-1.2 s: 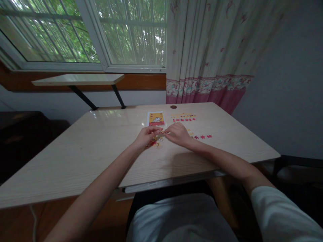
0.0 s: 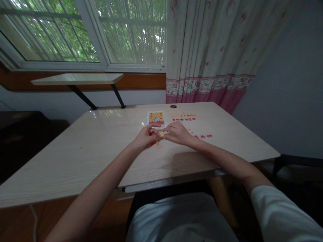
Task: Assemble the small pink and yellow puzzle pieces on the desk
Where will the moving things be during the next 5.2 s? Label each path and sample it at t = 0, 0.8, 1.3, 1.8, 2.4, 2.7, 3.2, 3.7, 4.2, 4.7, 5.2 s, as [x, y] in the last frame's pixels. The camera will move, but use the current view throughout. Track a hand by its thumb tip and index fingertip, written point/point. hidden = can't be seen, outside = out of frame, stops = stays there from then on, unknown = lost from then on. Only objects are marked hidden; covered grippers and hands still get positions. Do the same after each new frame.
yellow puzzle piece: [161, 134] [171, 122] [171, 124] [185, 106] [194, 114] hidden hidden hidden hidden hidden hidden
white patterned puzzle piece: hidden hidden hidden hidden hidden hidden [160, 136] [159, 130] [163, 130] [174, 122] [187, 127]
left hand: [162, 137]/[161, 128] [161, 135]/[160, 129] [161, 134]/[160, 133] [158, 137]/[160, 137] [157, 135]/[159, 136] [156, 135]/[157, 137] [160, 139]/[160, 138] [161, 130]/[158, 129] [163, 132]/[162, 133] [160, 131]/[159, 132] [159, 133]/[159, 133]
right hand: [164, 137]/[162, 132] [172, 125]/[171, 120] [171, 126]/[170, 121] [185, 109]/[185, 107] [192, 114]/[195, 114] [186, 115]/[186, 112] [167, 137]/[166, 136] [165, 135]/[164, 131] [164, 133]/[165, 129] [175, 124]/[173, 121] [189, 127]/[189, 127]

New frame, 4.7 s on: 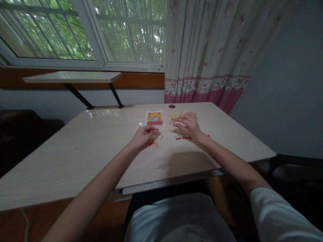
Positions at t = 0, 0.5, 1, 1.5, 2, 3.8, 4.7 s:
white patterned puzzle piece: [173, 122] [186, 128] [197, 133] stops
white and yellow puzzle piece: hidden hidden hidden hidden hidden [165, 131] [196, 126]
left hand: [159, 132]/[158, 132] [157, 133]/[157, 134] [156, 135]/[158, 135] [160, 135]/[160, 135] [160, 138]/[160, 136] [166, 132]/[162, 133] [142, 134]/[142, 134]
right hand: [173, 124]/[172, 121] [187, 127]/[187, 127] [197, 135]/[198, 134] [192, 124]/[191, 126] [165, 148]/[163, 149] [166, 135]/[166, 131] [198, 127]/[197, 126]

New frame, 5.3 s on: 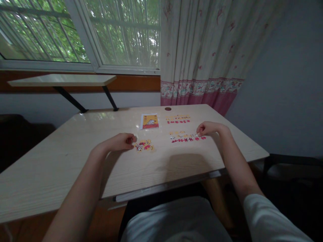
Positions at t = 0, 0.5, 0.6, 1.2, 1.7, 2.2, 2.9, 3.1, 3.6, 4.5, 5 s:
red puzzle piece: hidden hidden hidden hidden [145, 139] [150, 136] [157, 138] [163, 131] [170, 124] [192, 120] hidden
left hand: [132, 147]/[133, 145] [134, 148]/[134, 146] [134, 147]/[134, 145] [141, 147]/[140, 146] [147, 143]/[145, 143] [153, 135]/[150, 133] [158, 139]/[154, 137] [150, 135]/[148, 133] [139, 135]/[140, 135] [143, 141]/[143, 142] [143, 145]/[145, 145]
right hand: [199, 137]/[198, 135] [198, 135]/[199, 134] [198, 134]/[200, 133] [166, 143]/[165, 144] [163, 145]/[160, 145] [162, 139]/[160, 136] [159, 140]/[159, 137] [166, 133]/[165, 130] [172, 126]/[171, 124] [193, 121]/[192, 121] [189, 120]/[188, 119]

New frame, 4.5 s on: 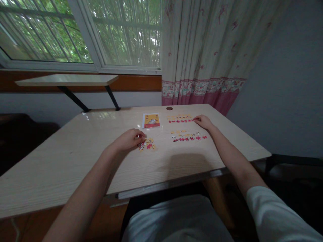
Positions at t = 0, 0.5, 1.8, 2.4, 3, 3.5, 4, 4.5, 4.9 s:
white and yellow black-marked puzzle piece: hidden [145, 141] [160, 140] [167, 127] [180, 126] [202, 131] stops
white and black puzzle piece: hidden hidden hidden hidden hidden hidden hidden [140, 141] [144, 135]
left hand: [145, 140]/[145, 141] [145, 144]/[147, 144] [159, 142]/[154, 138] [148, 133]/[147, 130] [142, 139]/[142, 139] [137, 145]/[138, 144] [137, 146]/[137, 145] [137, 146]/[139, 145] [145, 139]/[143, 138]
right hand: [195, 121]/[194, 120] [190, 119]/[189, 118] [161, 143]/[160, 140] [170, 131]/[169, 128] [183, 124]/[182, 123] [204, 133]/[204, 132] [206, 134]/[205, 133] [194, 126]/[194, 127] [166, 137]/[163, 135]

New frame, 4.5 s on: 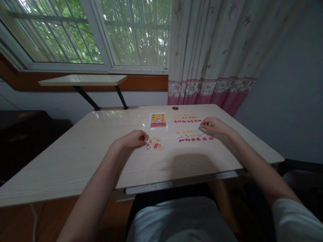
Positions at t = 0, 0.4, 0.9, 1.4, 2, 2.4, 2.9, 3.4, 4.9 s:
white and black puzzle piece: [147, 140] [151, 133] [165, 138] [166, 140] [175, 128] [181, 125] [216, 134] stops
left hand: [145, 144]/[146, 144] [153, 138]/[151, 137] [163, 140]/[161, 133] [165, 141]/[162, 133] [151, 136]/[151, 138] [148, 137]/[149, 139] [147, 139]/[147, 140] [148, 139]/[147, 140] [151, 142]/[154, 140]
right hand: [201, 127]/[200, 128] [173, 136]/[170, 135] [166, 143]/[165, 140] [166, 143]/[165, 139] [177, 131]/[176, 127] [181, 128]/[180, 125] [216, 135]/[216, 135] [217, 135]/[217, 134] [166, 145]/[165, 147]

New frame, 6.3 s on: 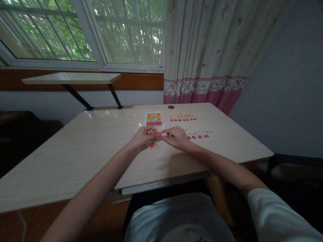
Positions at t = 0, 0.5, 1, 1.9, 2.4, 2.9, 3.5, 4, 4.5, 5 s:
pink puzzle piece: [160, 134] [166, 128] [173, 124] [199, 118] [199, 118] [199, 119] [199, 119] [199, 119] hidden hidden
white puzzle piece with dark red marks: [143, 147] [143, 147] [144, 147] [144, 144] [149, 128] [154, 131] [160, 135] [172, 123] [186, 118] [178, 124]
left hand: [160, 136]/[156, 134] [147, 140]/[146, 140] [144, 149]/[144, 147] [144, 147]/[144, 146] [150, 129]/[149, 127] unknown
right hand: [162, 138]/[161, 134] [168, 132]/[168, 129] [174, 127]/[173, 124] [201, 119]/[200, 119] [198, 117]/[197, 116] [166, 132]/[164, 129] [163, 138]/[160, 134] [174, 128]/[173, 124] [187, 121]/[186, 117] [179, 128]/[178, 124]

